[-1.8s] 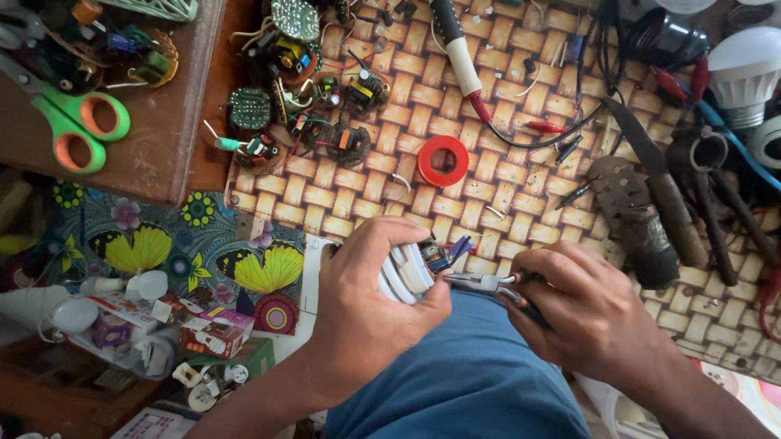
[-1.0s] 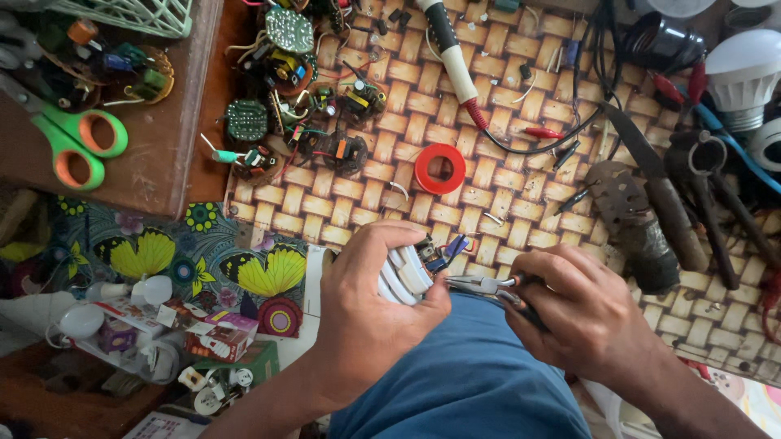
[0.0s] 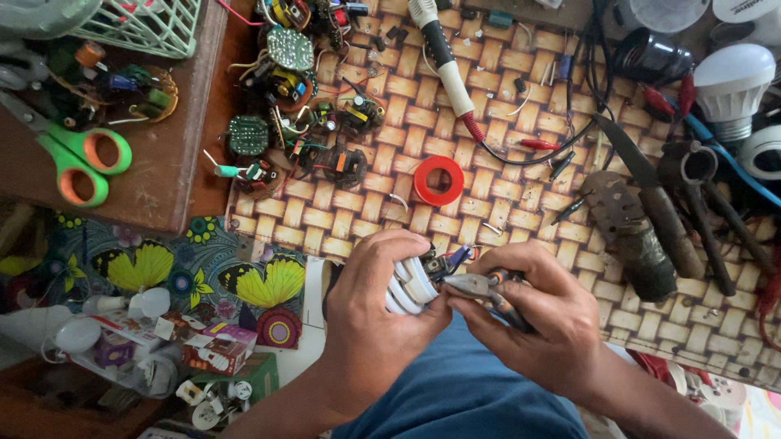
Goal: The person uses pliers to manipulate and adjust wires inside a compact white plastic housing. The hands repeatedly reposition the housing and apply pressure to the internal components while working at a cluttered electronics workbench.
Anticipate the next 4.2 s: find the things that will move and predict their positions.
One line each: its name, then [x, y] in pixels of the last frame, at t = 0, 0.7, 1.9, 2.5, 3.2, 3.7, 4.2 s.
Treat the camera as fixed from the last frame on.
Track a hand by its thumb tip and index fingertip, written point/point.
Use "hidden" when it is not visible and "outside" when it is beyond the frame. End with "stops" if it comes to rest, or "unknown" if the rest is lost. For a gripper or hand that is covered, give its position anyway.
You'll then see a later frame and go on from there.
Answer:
dark-handled needle-nose pliers: [492, 290] [491, 260] [484, 254] [494, 262] [495, 251] [500, 248] [488, 236]
right hand: [457, 304]/[465, 287] [461, 276]/[466, 274] [454, 273]/[457, 272] [459, 283]/[466, 273] [457, 277]/[456, 272] [462, 275]/[458, 281] [457, 269]/[462, 270]

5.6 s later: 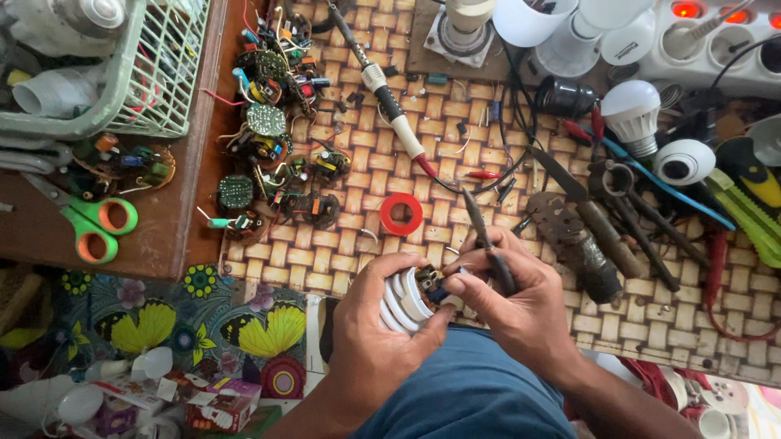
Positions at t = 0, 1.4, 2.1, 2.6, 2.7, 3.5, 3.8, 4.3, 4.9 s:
white spiral bulb with plastic housing: [405, 300] [392, 296] [418, 279] [420, 288] [419, 288] [410, 305] [415, 316] stops
dark-handled needle-nose pliers: [486, 240] [545, 210] [469, 238] [471, 245] [470, 247] [485, 275] [478, 288] stops
small round circuit board with blue capacitor: [432, 284] [472, 222] stops
left hand: [445, 308]/[416, 260] [399, 311]/[394, 263] [399, 285]/[405, 229] [417, 280]/[423, 259] [416, 278]/[424, 261] [412, 274]/[426, 275] [422, 287]/[430, 288] [426, 289]/[430, 293] [426, 288]/[431, 295]
right hand: [449, 279]/[452, 276] [486, 234]/[518, 204] [445, 299]/[438, 280] [448, 305]/[445, 277] [445, 306]/[442, 275] [473, 296]/[462, 287] [472, 307]/[462, 295] [471, 307]/[473, 296] [466, 299]/[484, 300]

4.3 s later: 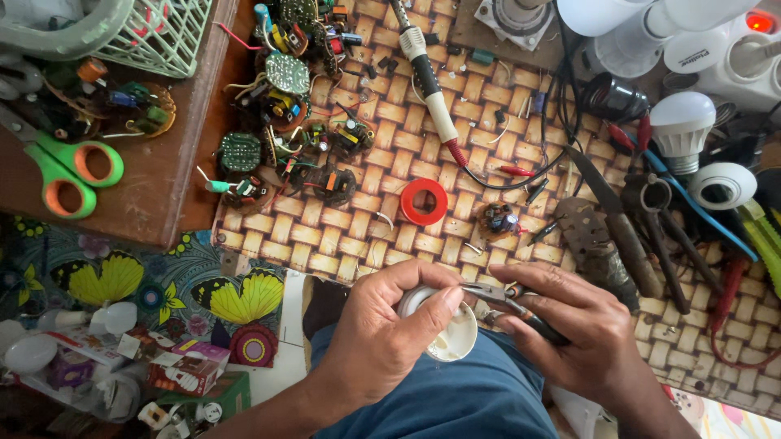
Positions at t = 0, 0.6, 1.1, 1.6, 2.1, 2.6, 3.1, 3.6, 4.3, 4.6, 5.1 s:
white spiral bulb with plastic housing: [444, 324] [442, 325] [439, 328] [435, 329] [434, 327] [431, 329] [434, 324] [427, 326] [437, 366] [447, 359] [468, 352]
dark-handled needle-nose pliers: [509, 300] [505, 300] [505, 303] [497, 301] [499, 300] [497, 300] [492, 298] [504, 312] [519, 332] [511, 333] [525, 325]
left hand: [458, 295]/[459, 298] [456, 292]/[459, 300] [455, 295]/[457, 301] [453, 297]/[454, 299] [450, 293]/[452, 290] [448, 293]/[447, 292] [454, 286]/[454, 288] [444, 292]/[447, 295] [457, 332]/[459, 336] [469, 327]/[466, 331] [485, 319]/[485, 320]
right hand: [501, 318]/[501, 305] [496, 309]/[512, 311] [502, 314]/[519, 316] [489, 318]/[502, 313] [492, 306]/[501, 309] [488, 306]/[502, 308] [480, 305]/[494, 303] [578, 271]/[559, 284] [513, 348]/[515, 338] [502, 344]/[511, 338] [520, 331]/[527, 335]

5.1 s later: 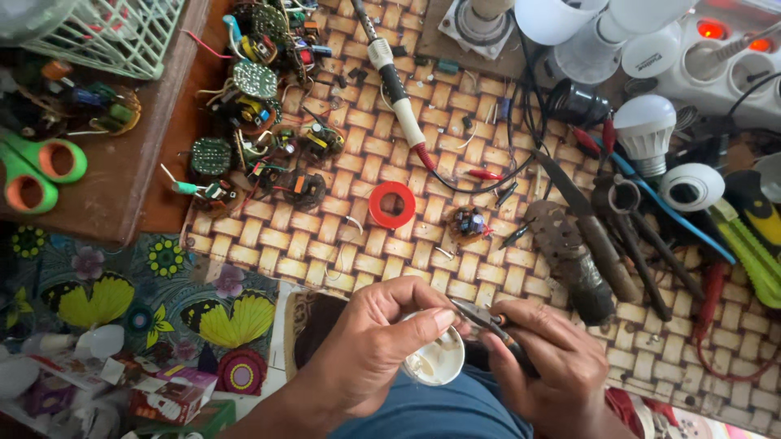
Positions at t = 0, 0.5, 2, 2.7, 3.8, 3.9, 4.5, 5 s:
white spiral bulb with plastic housing: [432, 352] [437, 328] [383, 351] [392, 344] [402, 337] [399, 338] [392, 327] [379, 349]
dark-handled needle-nose pliers: [494, 326] [501, 306] [460, 325] [462, 317] [465, 321] [465, 324] [463, 319] [459, 322]
left hand: [449, 318]/[451, 319] [461, 289]/[455, 298] [410, 316]/[407, 328] [415, 304]/[410, 317] [423, 313]/[417, 317] [422, 313]/[415, 319] [413, 298]/[410, 307] [404, 318]/[405, 329]
right hand: [489, 331]/[498, 337] [493, 320]/[480, 337] [455, 339]/[449, 321] [457, 327]/[464, 318] [456, 326]/[465, 324] [456, 333]/[464, 331] [459, 330]/[445, 332] [537, 277]/[500, 306]

